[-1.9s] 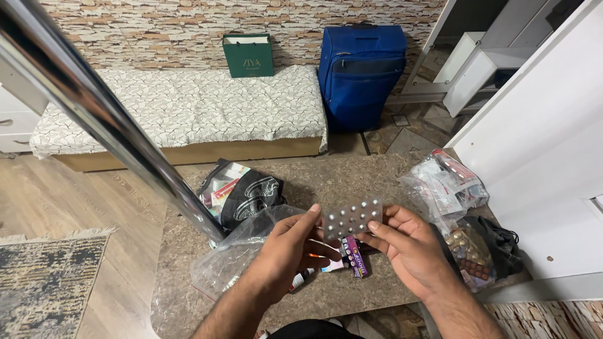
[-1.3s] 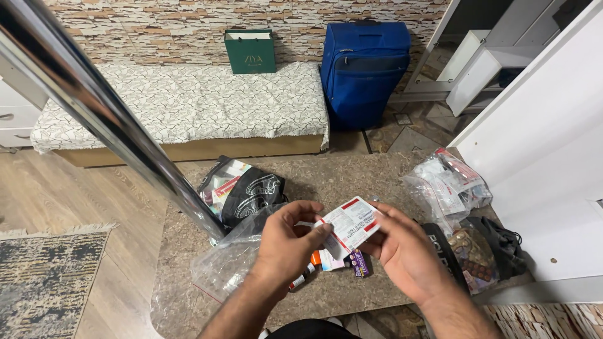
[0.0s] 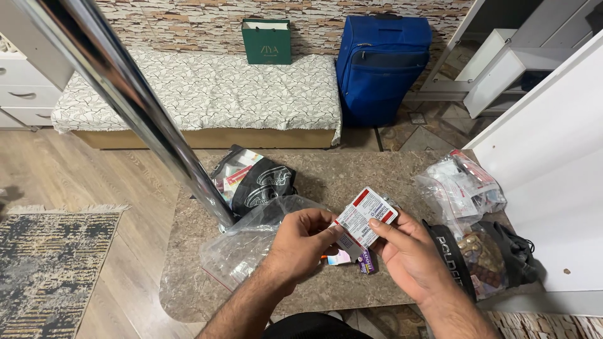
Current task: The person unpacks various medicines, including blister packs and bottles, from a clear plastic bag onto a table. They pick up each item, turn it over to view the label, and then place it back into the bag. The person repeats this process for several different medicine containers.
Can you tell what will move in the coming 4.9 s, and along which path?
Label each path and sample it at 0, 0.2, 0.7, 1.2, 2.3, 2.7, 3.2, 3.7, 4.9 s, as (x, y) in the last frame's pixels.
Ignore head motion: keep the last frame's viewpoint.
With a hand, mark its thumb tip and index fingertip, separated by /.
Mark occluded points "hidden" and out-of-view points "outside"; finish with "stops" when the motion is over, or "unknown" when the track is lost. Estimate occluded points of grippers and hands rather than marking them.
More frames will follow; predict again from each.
silver blister pack with red and white back: (364, 219) (363, 221) (361, 221) (355, 221) (347, 235) (355, 243) (351, 250) (292, 278) hidden
clear plastic zip bag: (247, 245) (247, 245) (247, 245) (247, 245) (247, 245) (272, 242) (273, 240) (251, 220) (267, 187)
left hand: (339, 227)/(342, 230) (339, 228)/(342, 231) (337, 228)/(340, 231) (331, 223)/(334, 228) (322, 218)/(316, 204) (233, 247)/(211, 246) (230, 247)/(234, 250) (251, 199)/(267, 202) (262, 195)/(286, 186)
right hand: (377, 221)/(369, 212) (375, 223)/(368, 215) (375, 224)/(367, 214) (371, 228)/(365, 216) (359, 233)/(355, 216) (368, 239)/(363, 228) (359, 246)/(352, 237) (307, 277)/(310, 272) (316, 235)/(313, 228)

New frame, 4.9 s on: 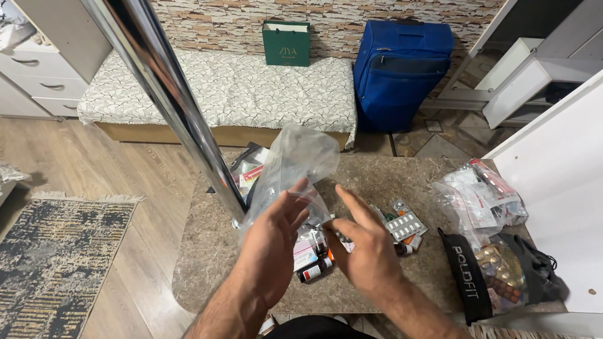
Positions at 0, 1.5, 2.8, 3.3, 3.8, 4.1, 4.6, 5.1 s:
clear plastic zip bag: (290, 184) (313, 250) (283, 251) (242, 250) (238, 222) (231, 210) (258, 237) (248, 252)
brown syrup bottle with white cap: (314, 270) (314, 270) (314, 270) (314, 270) (314, 270) (310, 261) (321, 271) (328, 279)
left hand: (283, 192)/(305, 184) (278, 207)/(267, 216) (235, 227)/(225, 234) (212, 220)/(201, 241) (179, 213)/(174, 235) (173, 214)/(169, 235) (230, 239)/(221, 247) (237, 247)/(232, 256)
right hand: (332, 235)/(329, 228) (330, 214)/(328, 202) (309, 283)/(300, 212) (344, 218)/(342, 209) (319, 268)/(331, 263) (314, 262)/(325, 265) (319, 266)/(324, 270) (330, 274)/(334, 278)

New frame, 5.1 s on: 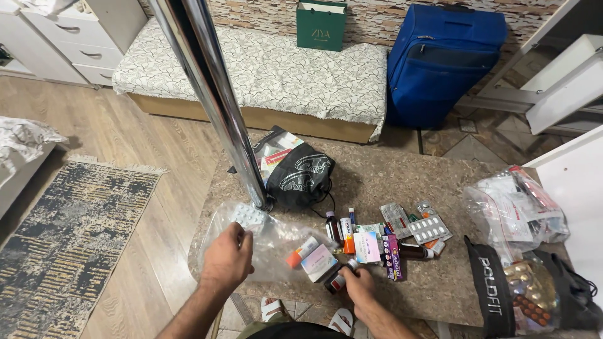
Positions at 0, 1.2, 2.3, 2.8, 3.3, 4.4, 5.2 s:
clear plastic zip bag: (262, 243) (243, 262) stops
brown syrup bottle with white cap: (340, 278) (356, 259) (353, 234) (355, 229) (361, 233) (367, 233) (371, 238)
left hand: (251, 233)/(246, 242) (291, 273)/(258, 250) (347, 225)/(350, 216) (350, 222)/(346, 207) (351, 208)/(354, 205) (364, 223)/(352, 193) (359, 202)/(357, 213)
right hand: (342, 270)/(345, 275) (358, 255)/(349, 238) (365, 239)/(350, 224) (372, 239)/(353, 225) (372, 239)/(354, 222) (360, 258)/(371, 204) (378, 246)/(365, 207)

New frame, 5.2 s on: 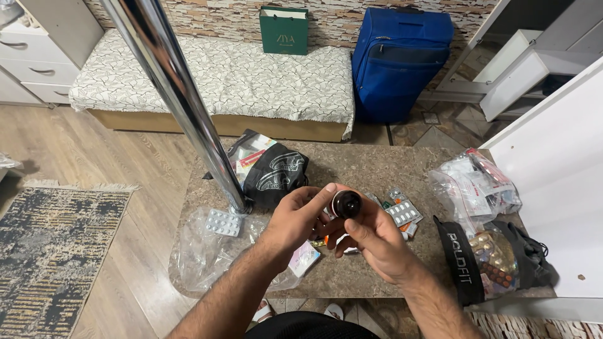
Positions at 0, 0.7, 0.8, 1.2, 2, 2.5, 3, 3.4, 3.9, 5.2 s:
brown syrup bottle with white cap: (337, 208) (334, 199) (336, 201) (342, 200) (340, 205) (339, 198) (341, 199) (345, 198) (342, 205) (330, 227)
left hand: (330, 185)/(330, 198) (326, 192)/(315, 177) (329, 194)/(316, 174) (335, 201)/(323, 187) (343, 207)/(336, 180) (351, 209)/(333, 185) (344, 207)/(337, 181) (346, 220)/(343, 185) (340, 225)/(342, 192) (289, 219)/(279, 210)
right hand: (349, 223)/(336, 191) (359, 212)/(341, 195) (358, 214)/(342, 199) (364, 210)/(335, 217) (352, 226)/(342, 206) (346, 227)/(343, 204) (358, 222)/(343, 203) (350, 227)/(340, 201) (353, 215)/(334, 201) (350, 221)/(331, 218)

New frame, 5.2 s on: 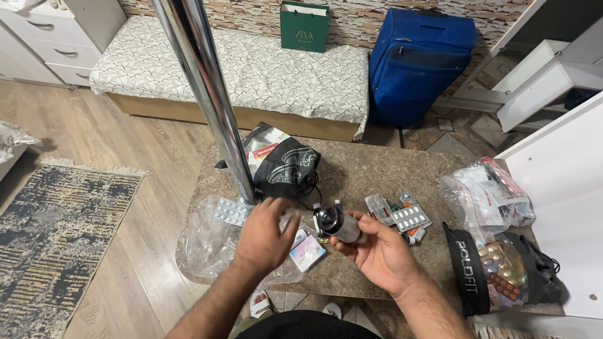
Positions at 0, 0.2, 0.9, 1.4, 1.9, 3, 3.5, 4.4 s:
clear plastic zip bag: (226, 240) (226, 240) (230, 233) (237, 232) (223, 258) (233, 235) (232, 205) (243, 187)
brown syrup bottle with white cap: (341, 226) (345, 227) (322, 237) (295, 236) hidden hidden (240, 215) (240, 215)
left hand: (300, 215)/(290, 205) (287, 258)/(268, 226) (258, 257)/(259, 246) (249, 214)/(243, 210) (268, 201)/(257, 203) (259, 188)/(252, 193) (223, 179)/(215, 186) (225, 210)/(208, 203)
right hand: (361, 222)/(342, 217) (365, 224)/(341, 218) (329, 244)/(325, 226) (299, 239)/(294, 227) (273, 236)/(268, 234) (261, 238)/(255, 233) (266, 218)/(266, 204) (317, 246)/(314, 227)

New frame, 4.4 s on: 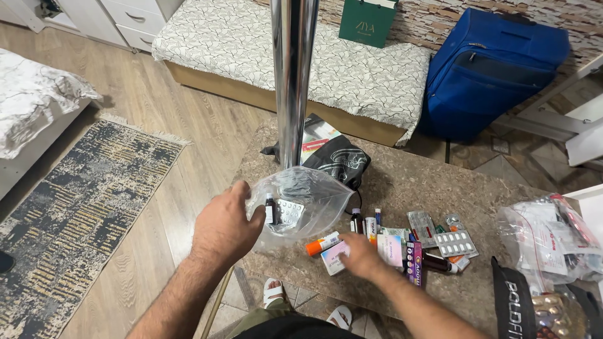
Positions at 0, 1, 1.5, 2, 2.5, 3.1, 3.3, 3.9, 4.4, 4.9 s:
clear plastic zip bag: (297, 207) (306, 240) (327, 244) (344, 233) (323, 229) (305, 227) (305, 227) (295, 227) (296, 237) (296, 237)
brown syrup bottle with white cap: (270, 210) hidden hidden hidden hidden hidden hidden (297, 227) stops
white tube with orange cap: (322, 244) (322, 244) (322, 244) (322, 244) (322, 244) (322, 244) (322, 244) (322, 244) (322, 244) (335, 227)
left hand: (261, 210)/(244, 199) (295, 221)/(282, 227) (338, 197)/(319, 212) (339, 200)/(315, 218) (328, 202)/(303, 223) (301, 201)/(282, 214) (293, 201)/(276, 207) (283, 201)/(266, 187) (292, 203)/(265, 160) (300, 217)/(288, 173)
right hand: (341, 256)/(340, 235) (346, 238)/(347, 227) (345, 228)/(331, 224) (294, 210)/(284, 216) (281, 213)/(284, 216) (301, 228)/(293, 218) (297, 225)/(286, 211) (304, 239)/(295, 226) (363, 249)/(359, 232) (346, 243)/(336, 226)

